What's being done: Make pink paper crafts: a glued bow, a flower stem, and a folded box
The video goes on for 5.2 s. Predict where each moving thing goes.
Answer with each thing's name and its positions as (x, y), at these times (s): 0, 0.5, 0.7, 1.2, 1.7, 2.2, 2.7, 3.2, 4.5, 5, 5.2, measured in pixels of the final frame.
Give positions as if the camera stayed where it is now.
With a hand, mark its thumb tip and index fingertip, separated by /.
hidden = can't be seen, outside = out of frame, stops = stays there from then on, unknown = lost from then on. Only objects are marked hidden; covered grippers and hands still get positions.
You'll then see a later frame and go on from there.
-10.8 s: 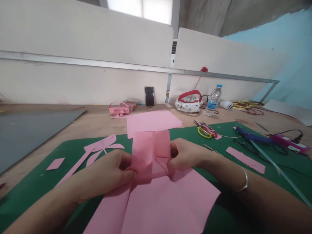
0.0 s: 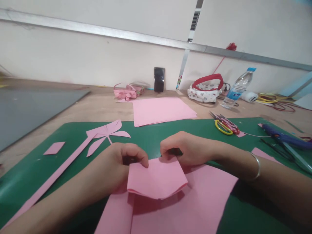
creased pink paper sheet: (163, 192) (166, 194) (166, 197) (164, 201) (165, 191) (162, 190) (161, 190) (163, 195) (143, 187) stops
left hand: (144, 169)/(146, 169) (142, 173)/(149, 179) (144, 175)/(150, 179) (138, 177)/(134, 188) (131, 178)/(125, 186) (130, 168)/(119, 187) (128, 165)/(134, 173) (130, 168)/(130, 180) (136, 134)/(160, 153) (131, 134)/(166, 149) (125, 129)/(150, 136)
right hand: (176, 159)/(171, 164) (171, 159)/(169, 159) (172, 161)/(168, 161) (163, 171)/(166, 176) (157, 159)/(167, 167) (156, 162)/(160, 166) (153, 162)/(157, 165) (157, 163)/(162, 170) (146, 157)/(130, 160) (144, 161)/(134, 161) (147, 156)/(135, 158)

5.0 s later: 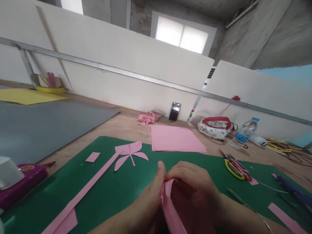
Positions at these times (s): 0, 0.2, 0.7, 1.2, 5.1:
creased pink paper sheet: (175, 209) (177, 207) (177, 215) (186, 214) (179, 226)
left hand: (164, 159)/(188, 179) (159, 154)/(172, 164) (175, 164)/(187, 186) (176, 168)/(189, 198) (163, 197)/(161, 201)
right hand: (173, 185)/(166, 183) (177, 181)/(168, 180) (174, 189)/(168, 194) (175, 194)/(178, 200) (191, 192)/(192, 191)

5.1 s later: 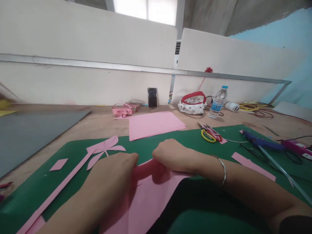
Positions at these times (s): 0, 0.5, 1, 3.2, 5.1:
creased pink paper sheet: (149, 195) (150, 184) (143, 180) (144, 197) (149, 196)
left hand: (133, 178)/(126, 183) (150, 155)/(135, 164) (140, 160)/(136, 166) (131, 174)/(125, 175) (138, 170)/(132, 174)
right hand: (164, 165)/(164, 165) (162, 161)/(165, 159) (154, 174)/(156, 173) (169, 159)/(164, 163) (162, 158)/(162, 163)

